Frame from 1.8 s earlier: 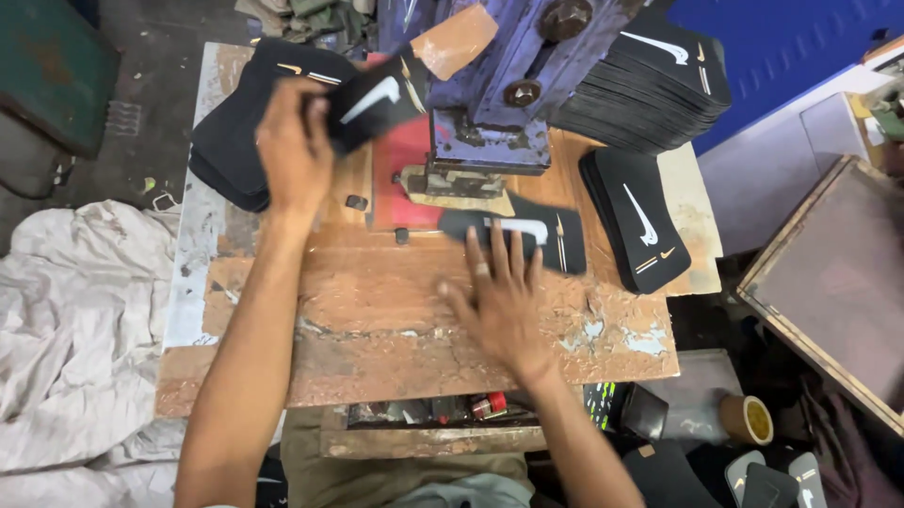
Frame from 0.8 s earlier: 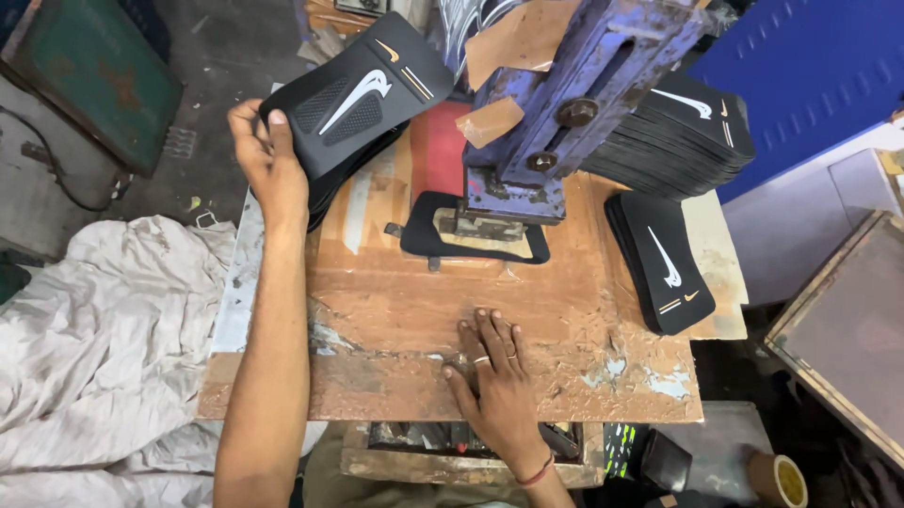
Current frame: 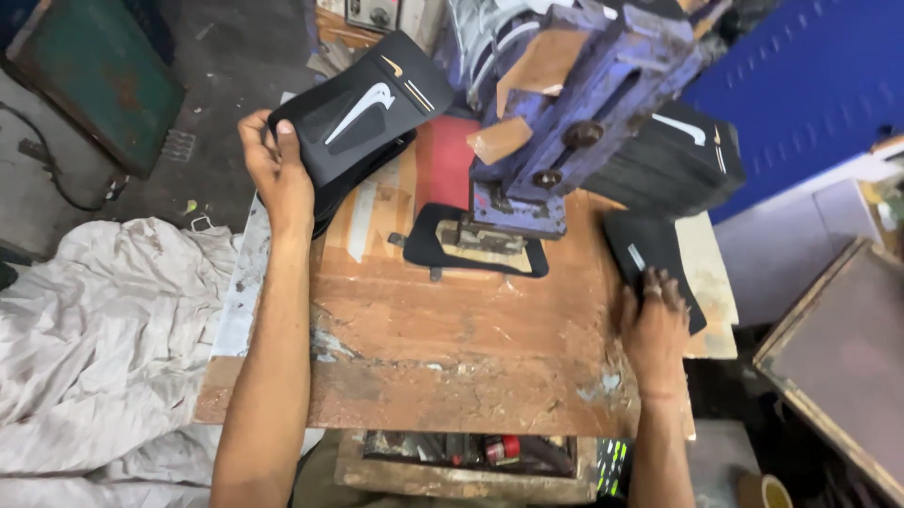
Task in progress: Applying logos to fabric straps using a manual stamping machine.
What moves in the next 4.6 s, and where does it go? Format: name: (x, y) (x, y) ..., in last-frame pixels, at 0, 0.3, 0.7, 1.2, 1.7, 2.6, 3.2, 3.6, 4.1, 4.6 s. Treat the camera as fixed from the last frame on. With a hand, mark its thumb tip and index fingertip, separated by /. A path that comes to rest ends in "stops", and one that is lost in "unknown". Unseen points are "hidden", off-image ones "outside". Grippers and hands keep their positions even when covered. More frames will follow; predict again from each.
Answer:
black strap with white swoosh logo: (360, 113) (352, 110) (348, 110) (337, 130) stops
black strap with white swoosh logo: (475, 246) (475, 246) (475, 246) (475, 246) (472, 228) (370, 140) (365, 130) (364, 128) (349, 164) (349, 164)
black strap with white swoosh logo: (653, 268) (521, 335) (517, 334) (517, 334) (513, 328) (482, 236) stops
left hand: (285, 122)/(277, 115) (279, 123)/(272, 118) (273, 122)/(266, 116) (365, 166)/(362, 134) (417, 213)/(414, 194) (323, 130)/(325, 117) (303, 126)/(301, 115) (299, 127)/(299, 114) (410, 238)/(411, 210) (407, 241)/(408, 213)
right hand: (627, 288)/(665, 264) (517, 381)/(526, 342) (491, 361)/(506, 339) (489, 362)/(503, 341) (440, 396)/(475, 339) (425, 303)/(444, 247) (410, 301)/(430, 249) (413, 304)/(433, 254) (413, 303)/(432, 253) (412, 310)/(426, 260)

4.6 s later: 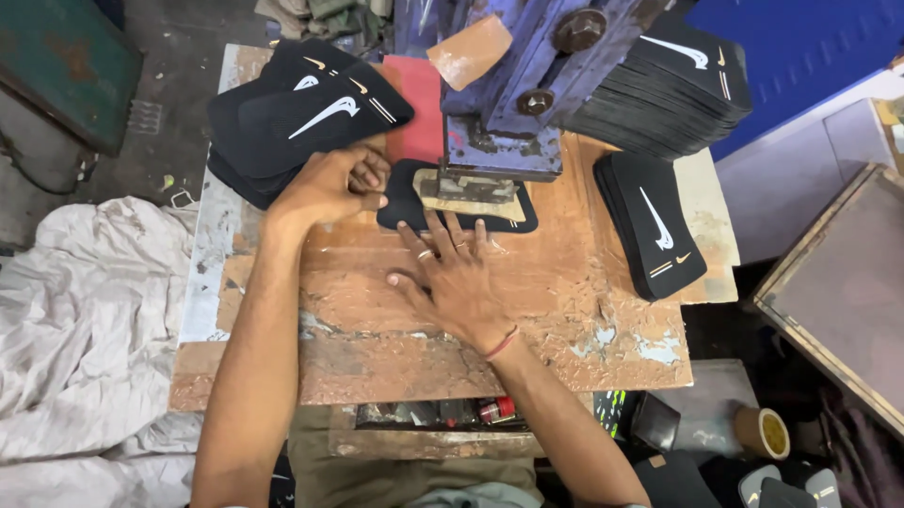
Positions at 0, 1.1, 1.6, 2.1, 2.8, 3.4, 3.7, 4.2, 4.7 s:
left hand: (383, 207)/(383, 176) (401, 243)/(398, 189) (399, 245)/(394, 190) (397, 245)/(393, 191) (457, 273)/(453, 261) (471, 261)/(472, 252) (472, 267)/(476, 261) (474, 256)/(468, 256) (476, 372)/(462, 369)
right hand: (391, 280)/(403, 226) (533, 243)/(536, 229) (531, 243)/(534, 228) (531, 242)/(534, 227) (530, 300)/(532, 277) (533, 312)/(539, 286) (533, 311)/(539, 285) (532, 314)/(538, 287) (534, 287)/(534, 268)

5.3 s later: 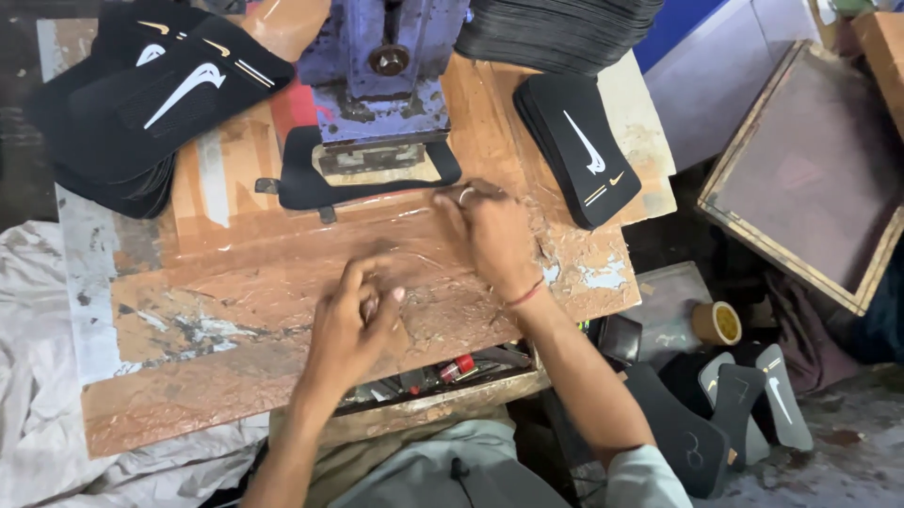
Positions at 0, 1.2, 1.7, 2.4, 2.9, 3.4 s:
left hand: (397, 293)/(385, 263) (399, 224)/(406, 176) (403, 222)/(409, 180) (391, 238)/(389, 213) (347, 326)/(350, 318) (358, 316)/(328, 345)
right hand: (435, 202)/(438, 202) (409, 196)/(426, 187) (415, 203)/(415, 196) (421, 194)/(422, 189) (353, 171)/(396, 203) (271, 180)/(290, 194)

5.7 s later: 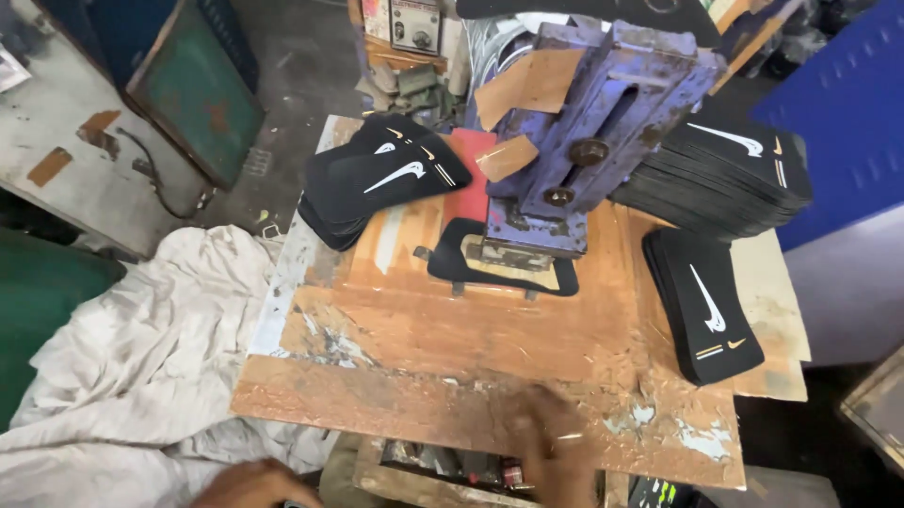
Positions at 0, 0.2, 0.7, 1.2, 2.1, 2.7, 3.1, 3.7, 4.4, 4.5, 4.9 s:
black strap with white swoosh logo: (391, 178) (391, 178) (370, 165) (366, 173) (370, 169) (364, 184) (364, 184) (364, 184) hidden hidden hidden
black strap with white swoosh logo: (503, 262) (503, 262) (503, 262) (503, 262) (503, 262) (503, 262) (504, 271) (429, 172) (373, 147) (374, 148) (375, 169)
black strap with white swoosh logo: (705, 302) (705, 302) (705, 302) (705, 302) (634, 330) (559, 365) (559, 371) (552, 366) (553, 370) (557, 372) (605, 403)
left hand: outside/(307, 504) (324, 408)/(329, 385) (395, 191)/(359, 151) (380, 217)/(365, 156) (387, 214)/(363, 162) (408, 203)/(402, 159) (445, 248)/(449, 226) (381, 167)/(383, 157) (318, 154)/(319, 146) (318, 154)/(319, 145) (337, 165)/(308, 131)
right hand: (521, 416)/(532, 394) (577, 401)/(585, 387) (565, 391)/(566, 382) (562, 390)/(562, 379) (653, 367)/(663, 348) (516, 398)/(534, 372) (521, 396)/(536, 372) (517, 395)/(530, 371) (520, 387)/(539, 368) (523, 385)/(542, 368) (576, 400)/(589, 393)

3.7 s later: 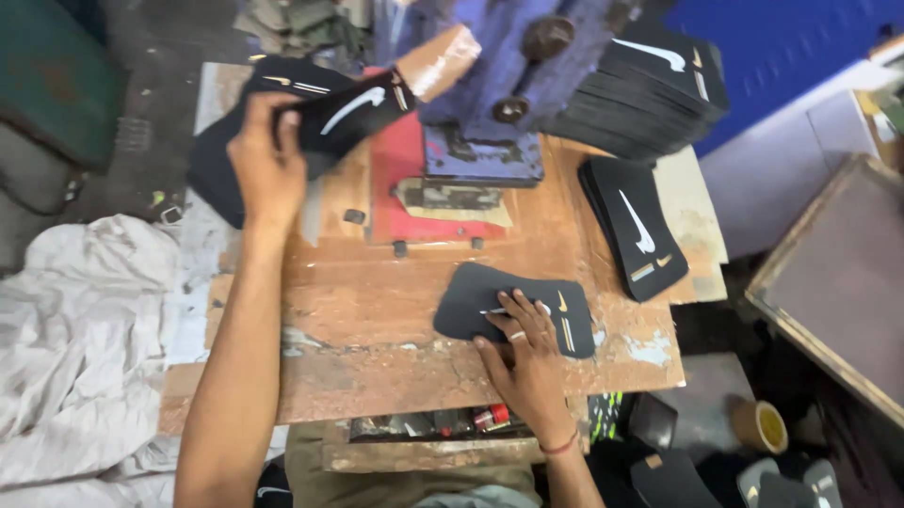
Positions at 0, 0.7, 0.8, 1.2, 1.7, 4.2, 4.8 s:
black strap with white swoosh logo: (349, 113) (277, 88) (278, 88) (282, 115) (287, 120) stops
black strap with white swoosh logo: (513, 310) (515, 313) (519, 314) (566, 336) (574, 337) (589, 345) (589, 345)
left hand: (289, 112)/(289, 100) (206, 102)/(204, 92) (206, 103)/(204, 92) (232, 115)/(183, 72) (459, 96)/(407, 23) (380, 362)/(366, 292) (442, 381)/(453, 333)
right hand: (479, 342)/(489, 318) (481, 334)/(497, 312) (484, 332)/(501, 312) (537, 337)/(549, 328) (541, 336)/(552, 329) unknown

